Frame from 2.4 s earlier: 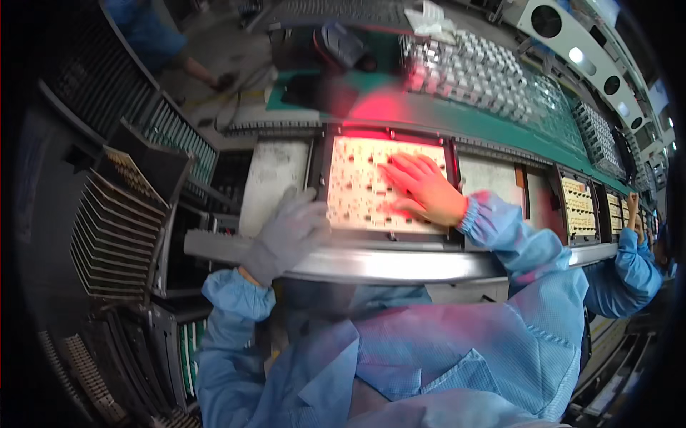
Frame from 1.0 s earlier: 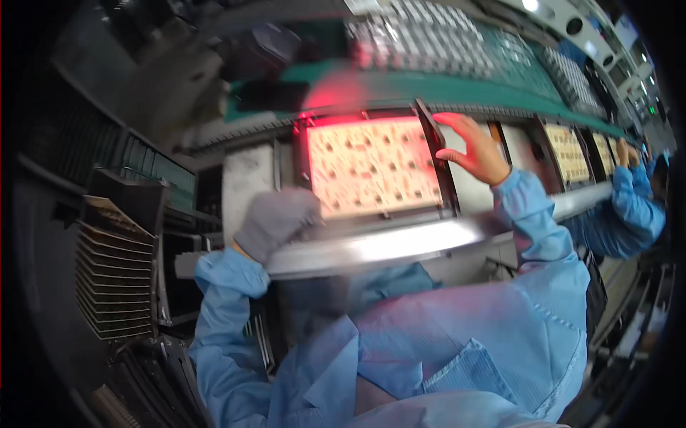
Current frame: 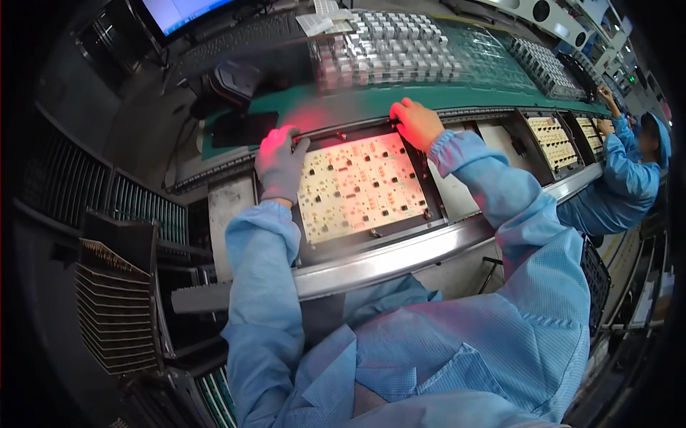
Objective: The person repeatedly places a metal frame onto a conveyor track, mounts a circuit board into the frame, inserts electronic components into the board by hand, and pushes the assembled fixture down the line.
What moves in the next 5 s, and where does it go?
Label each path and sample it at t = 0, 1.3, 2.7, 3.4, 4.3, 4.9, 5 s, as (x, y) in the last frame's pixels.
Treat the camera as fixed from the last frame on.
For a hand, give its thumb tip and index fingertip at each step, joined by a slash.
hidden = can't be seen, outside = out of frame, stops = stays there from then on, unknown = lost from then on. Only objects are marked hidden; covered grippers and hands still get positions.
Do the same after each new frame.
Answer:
black metal carrier frame: (361, 189) (349, 189) (354, 194) (425, 219) (473, 183) stops
cream circuit board: (359, 187) (359, 187) (359, 187) (418, 223) (473, 181) stops
small silver component: hidden (352, 44) (370, 152) hidden (474, 152) stops
black metal carrier frame: hidden hidden hidden outside (168, 410) (196, 379) (175, 364)
left hand: (305, 141)/(295, 134) (291, 158)/(285, 144) (299, 161)/(296, 146) (149, 400)/(133, 396) (175, 143)/(185, 139) (211, 280)/(229, 258) (209, 299)/(227, 276)
right hand: (399, 126)/(393, 117) (351, 45)/(358, 41) (377, 152)/(377, 144) (347, 211)/(366, 196) (185, 326)/(182, 317) (166, 380)/(171, 368) (162, 343)/(164, 333)

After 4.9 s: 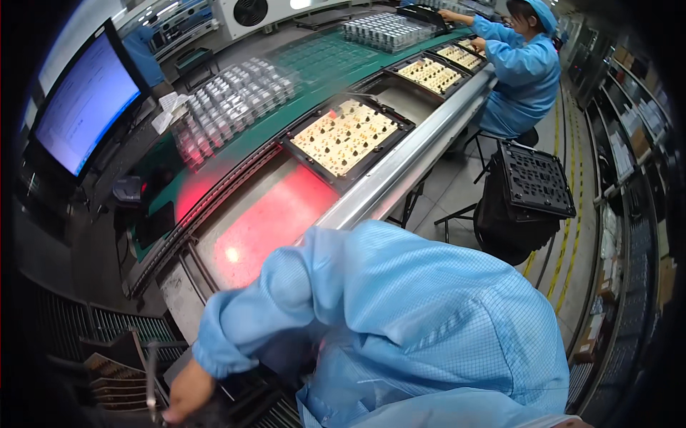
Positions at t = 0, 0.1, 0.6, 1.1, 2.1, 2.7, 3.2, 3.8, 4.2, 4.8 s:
black metal carrier frame: (198, 415) (171, 402) (199, 296) (217, 258) (208, 260) (181, 273) (181, 273) (181, 273) (181, 273) (220, 246)
cream circuit board: (113, 367) (113, 367) (113, 367) (113, 367) (113, 367) (105, 359) (101, 363) (111, 299) (194, 235) (211, 185)
left hand: (178, 323)/(188, 301) (183, 340)/(192, 317) (180, 360)/(180, 342) (181, 295)/(190, 291) (183, 279)/(185, 279) (113, 349)/(105, 365) (105, 352)/(110, 360) (143, 326)/(142, 340) (226, 280)/(221, 279) (212, 283)/(208, 276)
right hand: (172, 425)/(181, 421) (149, 380)/(157, 383) (206, 237)/(196, 224) (238, 196)/(247, 210) (221, 188)/(228, 183) (136, 392)/(160, 400) (198, 269)/(199, 281) (135, 246)/(144, 262) (209, 183)/(202, 198) (211, 139)/(209, 154)

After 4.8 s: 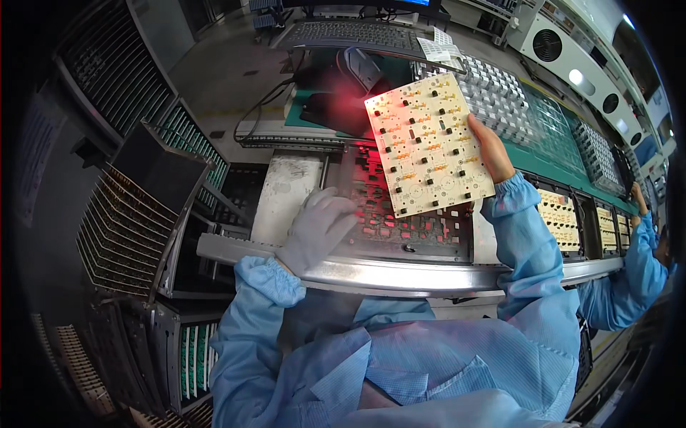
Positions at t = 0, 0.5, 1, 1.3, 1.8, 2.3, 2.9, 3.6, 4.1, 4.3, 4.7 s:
black metal carrier frame: (405, 209) (406, 207) (408, 207) (407, 209) (407, 209) (375, 214) (383, 196) (391, 202) (400, 203) (400, 204) (386, 204)
cream circuit board: (429, 144) (426, 149) (426, 141) (414, 146) (400, 157) (400, 172) (383, 188) (392, 199) (404, 202) stops
left hand: (352, 221)/(352, 210) (351, 226)/(353, 214) (356, 232)/(355, 224) (357, 236)/(355, 229) (353, 242)/(358, 233) (311, 214)/(312, 208) (339, 232)/(337, 205) (371, 245)/(372, 215) (366, 155)/(358, 151) (367, 148)/(358, 146) (350, 146)/(350, 137)
right hand: (469, 115)/(448, 118) (462, 116)/(439, 122) (461, 108)/(443, 114) (444, 107)/(426, 115) (422, 107)/(405, 120) (427, 125)/(410, 142) (379, 149)/(387, 148) (422, 219)/(416, 185) (443, 167)/(452, 159) (444, 166)/(452, 160) (439, 158)/(444, 162)

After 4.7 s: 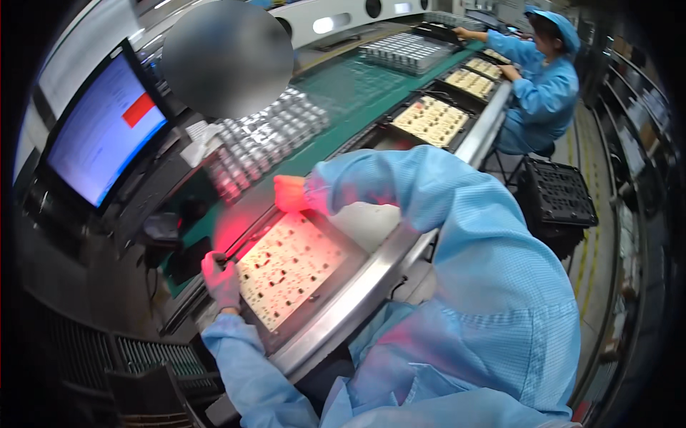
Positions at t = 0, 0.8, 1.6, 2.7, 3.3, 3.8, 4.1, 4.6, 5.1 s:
black metal carrier frame: (292, 272) (290, 269) (303, 262) (301, 265) (303, 262) (300, 262) (307, 257) (308, 260) (302, 266)
small silver component: hidden hidden hidden (225, 137) (274, 231) (276, 228) (286, 220) (286, 229) (286, 229)
small silver component: hidden hidden hidden hidden hidden hidden hidden (290, 110) (285, 227)
left hand: (229, 264)/(222, 259) (232, 273)/(224, 260) (287, 325)/(281, 319) (264, 285)/(258, 282) (257, 288)/(254, 283) (257, 290)/(253, 282) (262, 288)/(257, 279) (266, 297)/(260, 283) (261, 301)/(257, 285)
right hand: (285, 205)/(292, 204) (286, 218)/(296, 207) (372, 248)/(366, 231) (223, 145)/(223, 137) (289, 224)/(278, 220) (285, 219)/(279, 213) (296, 215)/(297, 210) (293, 114)/(287, 107) (289, 231)/(284, 224)

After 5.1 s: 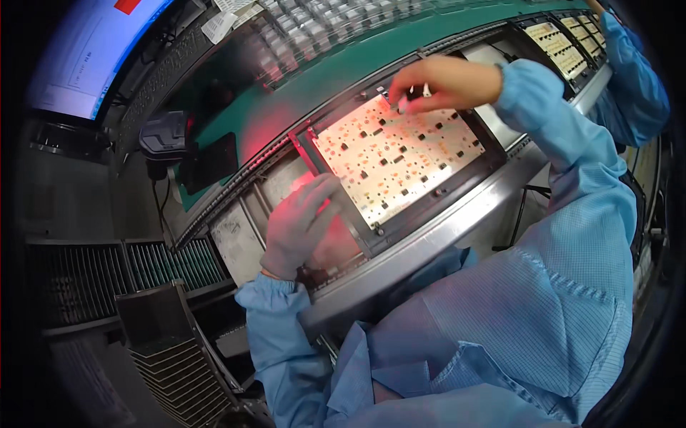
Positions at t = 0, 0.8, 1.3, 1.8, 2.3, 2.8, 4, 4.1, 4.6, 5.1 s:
black metal carrier frame: (397, 160) (409, 147) (409, 147) (398, 179) (475, 129) stops
cream circuit board: (397, 157) (397, 157) (397, 157) (386, 167) (473, 129) stops
small silver component: (405, 101) (422, 133) (414, 127) hidden hidden hidden (492, 103) stops
black metal carrier frame: hidden hidden hidden hidden outside outside (277, 221) (278, 219) (301, 224) (301, 224)
cream circuit board: hidden hidden hidden hidden (162, 327) (162, 327) (162, 327) (162, 327) (159, 343) (155, 335)
left hand: (336, 207)/(335, 182) (178, 415)/(170, 413) (176, 383)/(171, 380) outside outside outside (224, 242)/(232, 231) (225, 243)/(232, 233) (147, 336)/(138, 348) (143, 336)/(140, 341)
right hand: (412, 107)/(401, 94) (432, 127)/(425, 112) (417, 116)/(427, 110) (368, 236)/(367, 224) (275, 351)/(255, 340) (286, 427)/(282, 411) (295, 138)/(300, 147) (291, 140)/(299, 148) (324, 106)/(330, 91) (319, 138)/(317, 118)

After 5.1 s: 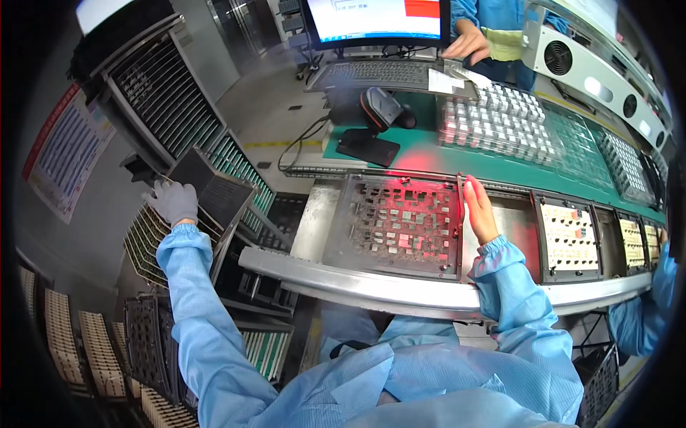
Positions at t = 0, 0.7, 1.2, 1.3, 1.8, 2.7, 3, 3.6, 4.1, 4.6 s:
cream circuit board: (184, 198) (369, 198) (441, 185) (442, 178) (441, 175) (428, 179) (422, 183) (412, 196) (417, 193) (432, 189)
left hand: (183, 183)/(172, 185) (384, 271)/(370, 243) (359, 231)/(356, 211) (340, 218)/(335, 204) (338, 221)/(336, 209) (339, 225)/(338, 214) (339, 225)/(338, 213) (338, 226)/(339, 218) (344, 226)/(345, 218) (360, 238)/(362, 227)
right hand: (466, 185)/(466, 175) (420, 184)/(374, 176) (476, 168)/(459, 167) (473, 160)/(458, 161) (473, 142)/(455, 147) (445, 139)/(432, 149) (435, 139)/(423, 150) (422, 146)/(411, 159) (428, 144)/(418, 156) (447, 150)/(435, 161)

